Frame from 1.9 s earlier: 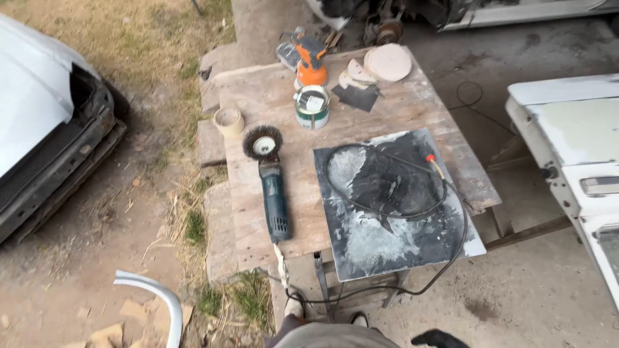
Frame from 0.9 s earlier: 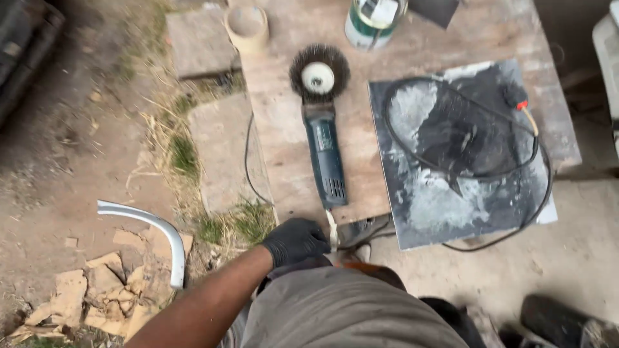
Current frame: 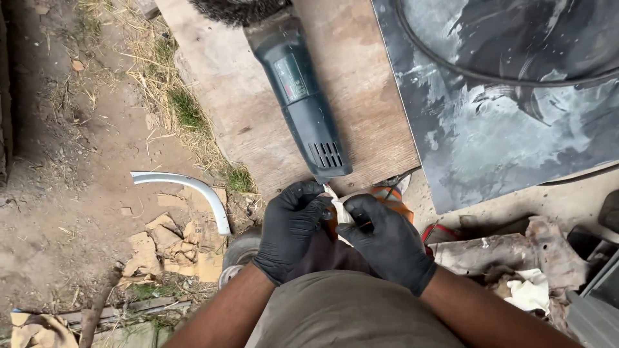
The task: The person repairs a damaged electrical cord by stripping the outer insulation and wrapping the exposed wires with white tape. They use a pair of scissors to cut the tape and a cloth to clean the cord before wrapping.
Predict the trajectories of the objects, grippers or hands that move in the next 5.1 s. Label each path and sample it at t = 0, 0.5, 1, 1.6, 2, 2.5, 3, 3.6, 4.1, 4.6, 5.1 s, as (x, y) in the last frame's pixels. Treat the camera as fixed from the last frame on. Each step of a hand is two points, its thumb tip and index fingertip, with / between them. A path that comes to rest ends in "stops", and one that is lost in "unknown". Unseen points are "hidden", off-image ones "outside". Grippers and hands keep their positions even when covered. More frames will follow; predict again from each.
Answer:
black power cord with white taped splice: (339, 210) (348, 210) (346, 211) (348, 213) (351, 218) (340, 215) (333, 218) (335, 221) (332, 207) (343, 221) (325, 227)
left hand: (334, 198)/(330, 195) (330, 190)/(326, 183) (316, 191)/(320, 194) (324, 203)/(321, 207) (319, 190)/(320, 190) (336, 222)/(337, 206) (338, 196)/(338, 191) (339, 201)/(338, 197) (328, 197)/(328, 193) (314, 190)/(317, 187) (321, 203)/(323, 195)
right hand: (335, 225)/(343, 210) (348, 216)/(355, 195) (349, 215)/(349, 204) (351, 210)/(344, 207) (352, 212)/(345, 213) (344, 222)/(339, 215) (326, 190)/(328, 190) (338, 213)/(332, 209) (329, 220)/(336, 203) (333, 234)/(327, 217) (320, 237)/(320, 221)

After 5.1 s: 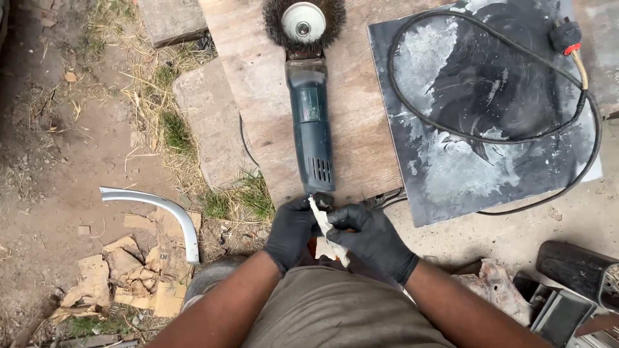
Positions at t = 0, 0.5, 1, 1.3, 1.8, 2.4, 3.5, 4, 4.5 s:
black power cord with white taped splice: (327, 228) (319, 231) (316, 226) (306, 227) (309, 227) (313, 229) (313, 223) (308, 231) (309, 227)
small scrap of white tape: hidden (329, 212) (332, 195) stops
left hand: (324, 208)/(325, 202) (325, 213)/(324, 212) (330, 230)/(311, 218) (312, 232)/(306, 221) (322, 242)/(306, 220) (313, 234)/(309, 224) (308, 223)/(305, 224) (302, 220)/(302, 228) (320, 235)/(310, 229)
right hand: (326, 232)/(327, 219) (328, 232)/(330, 221) (320, 213)/(322, 206) (311, 208)/(313, 208) (314, 220)/(313, 216) (321, 224)/(314, 219) (306, 252)/(308, 231) (312, 246)/(311, 215) (316, 222)/(313, 220)

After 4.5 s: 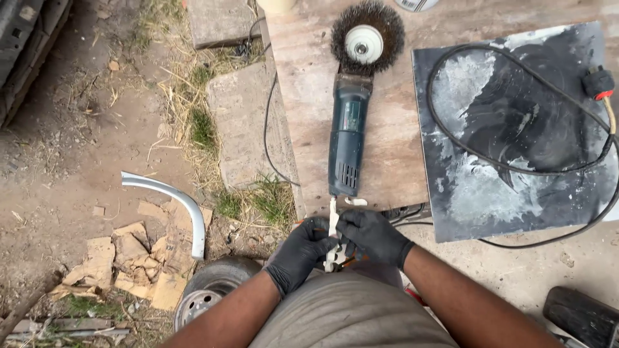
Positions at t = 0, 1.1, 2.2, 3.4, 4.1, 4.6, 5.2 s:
black power cord with white taped splice: (333, 230) (344, 230) (350, 226) (345, 230) (353, 230) stops
left hand: (343, 238)/(334, 232) (343, 221)/(341, 222) (338, 218)/(341, 216) (334, 228)/(336, 213) (345, 219)/(343, 220) (351, 220)/(349, 222) (339, 208)/(346, 208)
right hand: (340, 226)/(336, 224) (344, 230)/(357, 233) (346, 238)/(349, 228) (351, 231)/(346, 214) (343, 233)/(344, 225) (349, 226)/(350, 222) (354, 220)/(351, 211)

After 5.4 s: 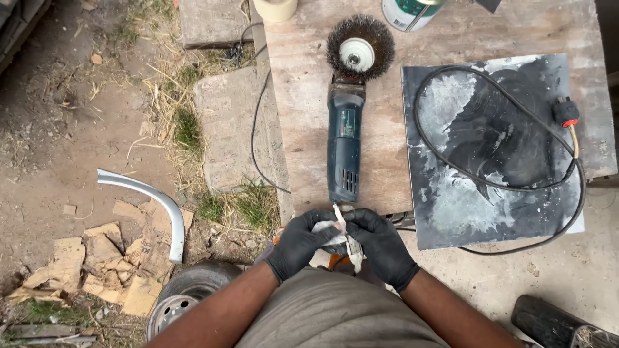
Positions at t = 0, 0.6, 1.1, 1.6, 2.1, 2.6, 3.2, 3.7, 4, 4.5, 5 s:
black power cord with white taped splice: (346, 235) (346, 233) (345, 235) (348, 236) (349, 237) (343, 235) (344, 226) (340, 227) (337, 215) (337, 237) (337, 241)
left hand: (340, 228)/(341, 223) (333, 233)/(336, 224) (341, 224)/(340, 224) (343, 222)/(339, 219) (345, 222)/(345, 221) (325, 205)/(334, 228) (339, 244)/(341, 227) (348, 249)/(339, 240) (356, 246)/(339, 241) (333, 228)/(336, 231) (338, 236)/(339, 240)
right hand: (345, 223)/(343, 216) (345, 218)/(344, 213) (341, 227)/(343, 220) (332, 218)/(337, 222) (332, 211)/(336, 213) (332, 207)/(328, 209) (363, 230)/(358, 234) (344, 228)/(348, 231) (330, 218)/(334, 225) (339, 236)/(342, 227) (341, 224)/(339, 223)

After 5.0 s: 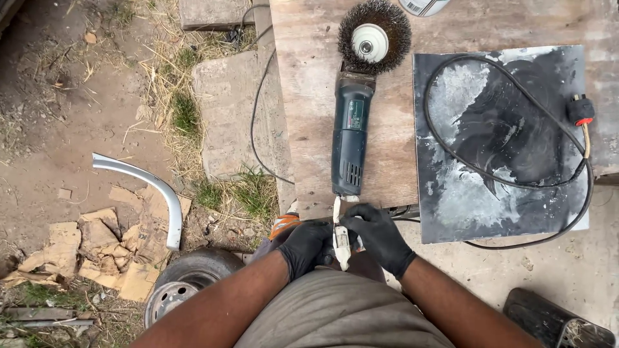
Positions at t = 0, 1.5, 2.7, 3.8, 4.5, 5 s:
black power cord with white taped splice: (339, 234) (337, 209) (338, 228) (343, 226) (344, 224) (342, 211)
left hand: (340, 228)/(341, 233) (335, 222)/(337, 207) (342, 221)/(335, 211) (341, 221)/(339, 212) stops
right hand: (344, 217)/(341, 216) (435, 299)/(441, 312) (330, 241)/(342, 231) (341, 236)/(341, 218) (341, 236)/(340, 222) (345, 216)/(349, 206)

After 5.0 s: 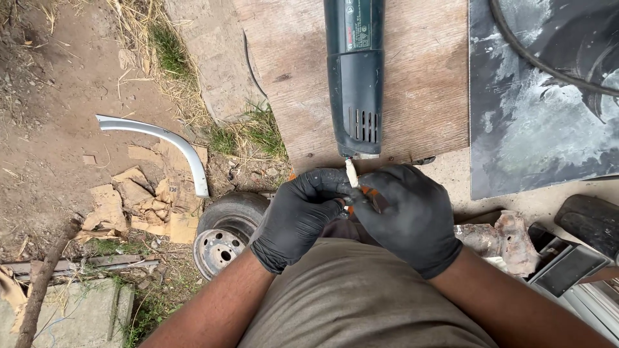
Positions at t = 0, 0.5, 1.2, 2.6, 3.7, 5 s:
blue angle grinder with wire brush: (355, 48) (355, 48) (355, 48) (355, 48) (383, 25) (346, 12)
black power cord with white taped splice: (354, 184) (353, 172) (357, 180) (357, 197) (387, 179) (393, 182)
left hand: (355, 198)/(356, 184) (355, 205)/(357, 186) (351, 207)/(356, 187) (356, 195)/(351, 188) (397, 7)/outside (380, 185)/(375, 164)
right hand: (359, 191)/(362, 179) (355, 191)/(368, 191) (358, 189)/(366, 185) (368, 189)/(362, 179) (386, 215)/(387, 186) (398, 205)/(414, 195)

